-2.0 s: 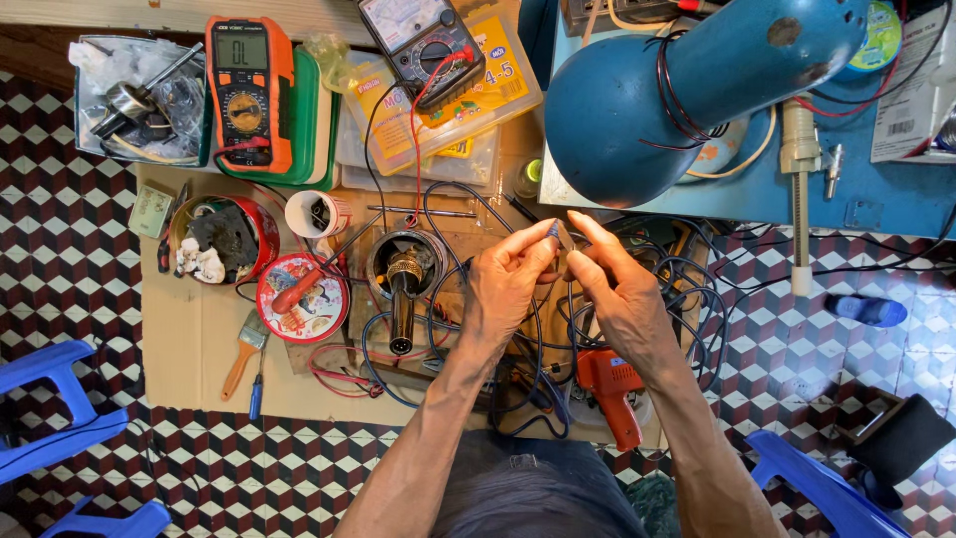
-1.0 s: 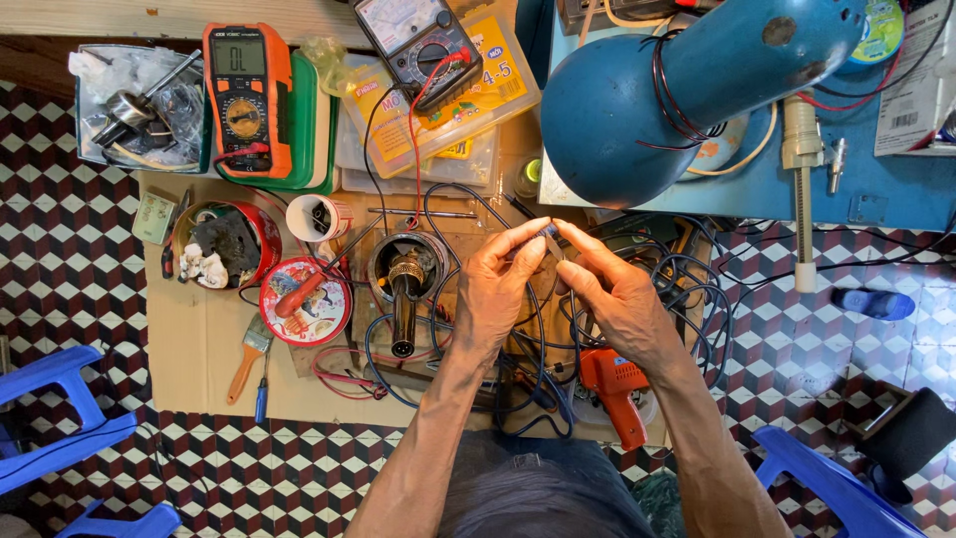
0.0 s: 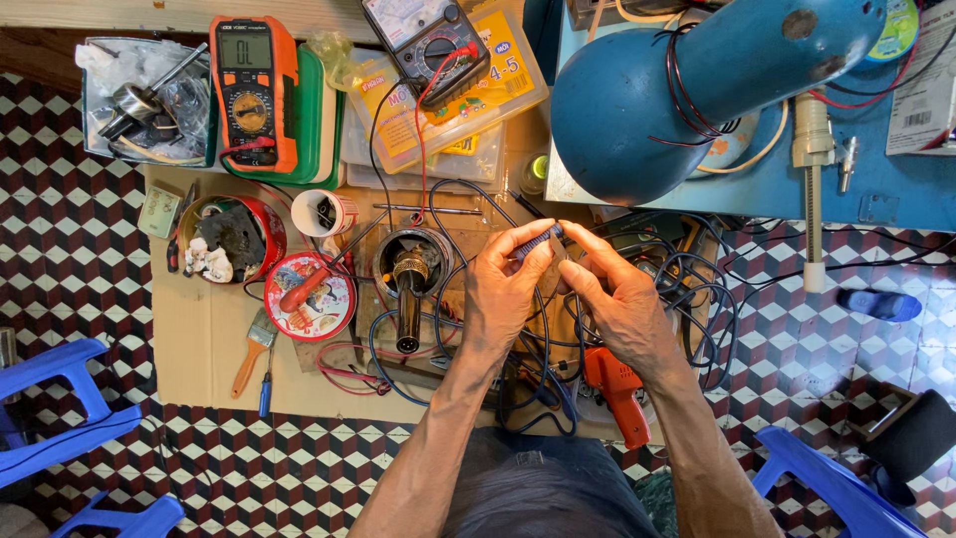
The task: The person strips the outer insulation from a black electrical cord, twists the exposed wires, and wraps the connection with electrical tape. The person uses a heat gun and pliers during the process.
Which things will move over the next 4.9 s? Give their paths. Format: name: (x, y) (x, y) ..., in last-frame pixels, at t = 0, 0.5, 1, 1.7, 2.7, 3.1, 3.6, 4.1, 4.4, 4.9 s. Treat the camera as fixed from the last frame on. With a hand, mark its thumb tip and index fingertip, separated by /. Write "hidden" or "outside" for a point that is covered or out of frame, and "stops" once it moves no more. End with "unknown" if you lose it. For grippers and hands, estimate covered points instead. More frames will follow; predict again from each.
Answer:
blue ribbed cord sleeve: (535, 242) (534, 243) (536, 245) (540, 252) (547, 253) (545, 256) (573, 240) (583, 264) (572, 271) (568, 261)
green-handled utility knife: (583, 284) (580, 284) (581, 281) (583, 278) (587, 275) (590, 277) (594, 295) (600, 287) (597, 288) (615, 303)
left hand: (550, 246)/(550, 224) (551, 246)/(552, 223) (552, 247)/(552, 223) (557, 253)/(555, 227) (559, 253)/(560, 226) (559, 254)/(557, 227) (570, 251)/(572, 227) (564, 243)/(577, 229) (564, 252)/(577, 233) (558, 254)/(570, 225)
right hand: (568, 272)/(570, 225) (566, 270)/(568, 227) (568, 268)/(569, 226) (565, 256)/(567, 225) (572, 252)/(571, 226) (575, 256)/(579, 221) (601, 241)/(577, 223) (598, 254)/(584, 239) (587, 256)/(578, 235) (617, 256)/(590, 250)

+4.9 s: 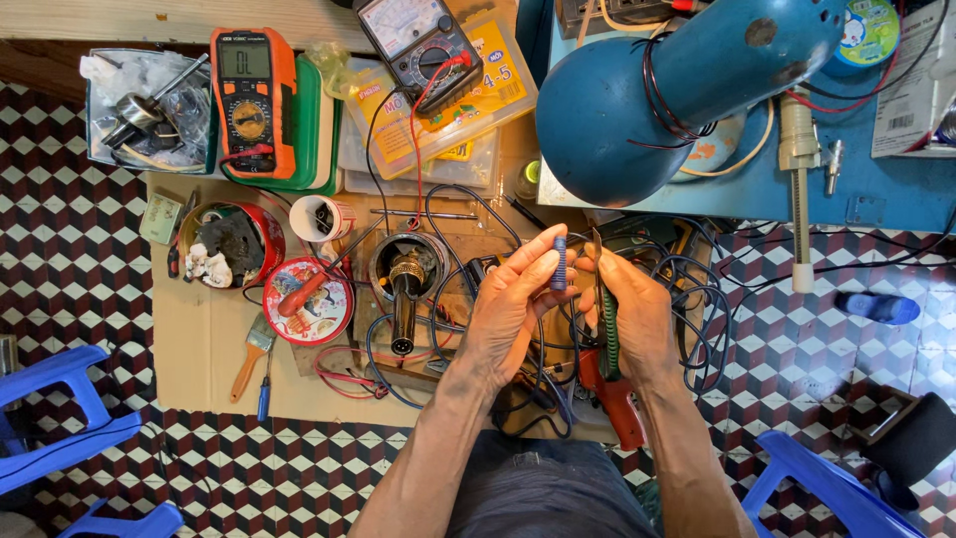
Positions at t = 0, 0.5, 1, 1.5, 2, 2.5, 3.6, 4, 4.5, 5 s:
green-handled utility knife: (606, 306) (586, 306) (580, 304) (580, 305) (579, 304) (577, 296) (578, 296) (576, 294) (580, 298) (574, 304)
right hand: (608, 259)/(582, 255) (580, 286)/(575, 239) (573, 291)/(568, 245) (572, 290)/(566, 247) (566, 286)/(563, 245) (560, 281)/(563, 247) (563, 278)/(563, 245) (557, 272)/(559, 248) (576, 266)/(567, 236) (562, 285)/(561, 241)

